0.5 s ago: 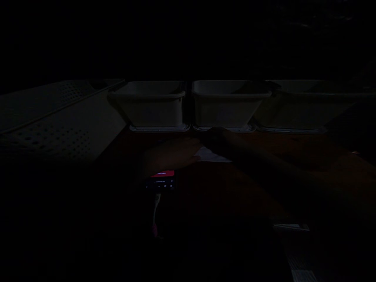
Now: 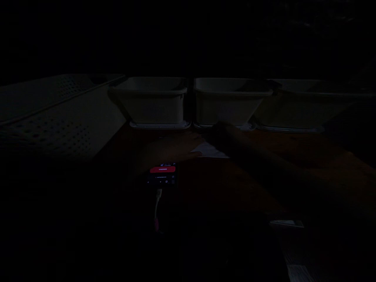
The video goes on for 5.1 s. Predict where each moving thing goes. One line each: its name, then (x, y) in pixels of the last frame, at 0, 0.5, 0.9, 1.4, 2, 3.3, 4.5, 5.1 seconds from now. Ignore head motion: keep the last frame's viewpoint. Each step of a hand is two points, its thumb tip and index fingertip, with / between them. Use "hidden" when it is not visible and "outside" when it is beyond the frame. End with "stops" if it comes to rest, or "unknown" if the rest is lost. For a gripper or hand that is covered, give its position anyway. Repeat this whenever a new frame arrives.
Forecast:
left hand: (200, 155)/(209, 143) (200, 153)/(210, 141) (199, 153)/(208, 141) (199, 154)/(208, 141) (199, 153)/(202, 143) (199, 153)/(206, 143) (199, 153)/(207, 143) (199, 154)/(204, 144)
right hand: (210, 139)/(208, 138) (207, 138)/(211, 140) (209, 137)/(211, 136) (223, 132)/(216, 131) (228, 130)/(223, 130) (227, 131)/(222, 127) (226, 131)/(221, 131) (228, 128)/(222, 131)

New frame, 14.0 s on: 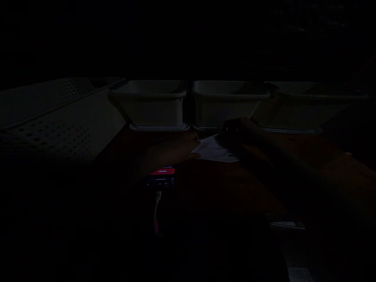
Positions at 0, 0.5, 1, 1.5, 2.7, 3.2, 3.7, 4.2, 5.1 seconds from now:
right hand: (228, 134)/(223, 132) (228, 134)/(224, 133) (226, 135)/(222, 133) (233, 131)/(231, 132) (229, 134)/(222, 136) (227, 138)/(226, 142) (224, 137)/(219, 137) (228, 136)/(226, 140) (240, 133)/(235, 134)

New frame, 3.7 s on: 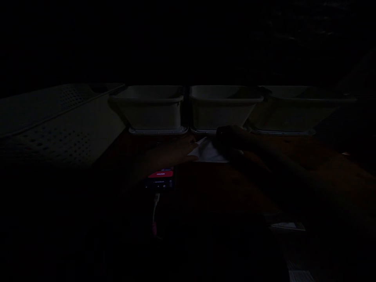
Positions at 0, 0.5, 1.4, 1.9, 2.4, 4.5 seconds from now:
right hand: (222, 139)/(216, 140) (225, 139)/(223, 143) (236, 135)/(232, 137) (236, 138)/(231, 138) (236, 138)/(230, 138) (228, 136)/(224, 135)

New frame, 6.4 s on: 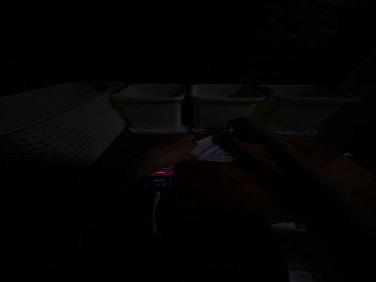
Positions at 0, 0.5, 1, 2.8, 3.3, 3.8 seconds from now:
right hand: (230, 133)/(226, 132) (230, 134)/(226, 133) (230, 133)/(227, 133) (227, 136)/(221, 137) (226, 138)/(221, 140) (226, 136)/(217, 138)

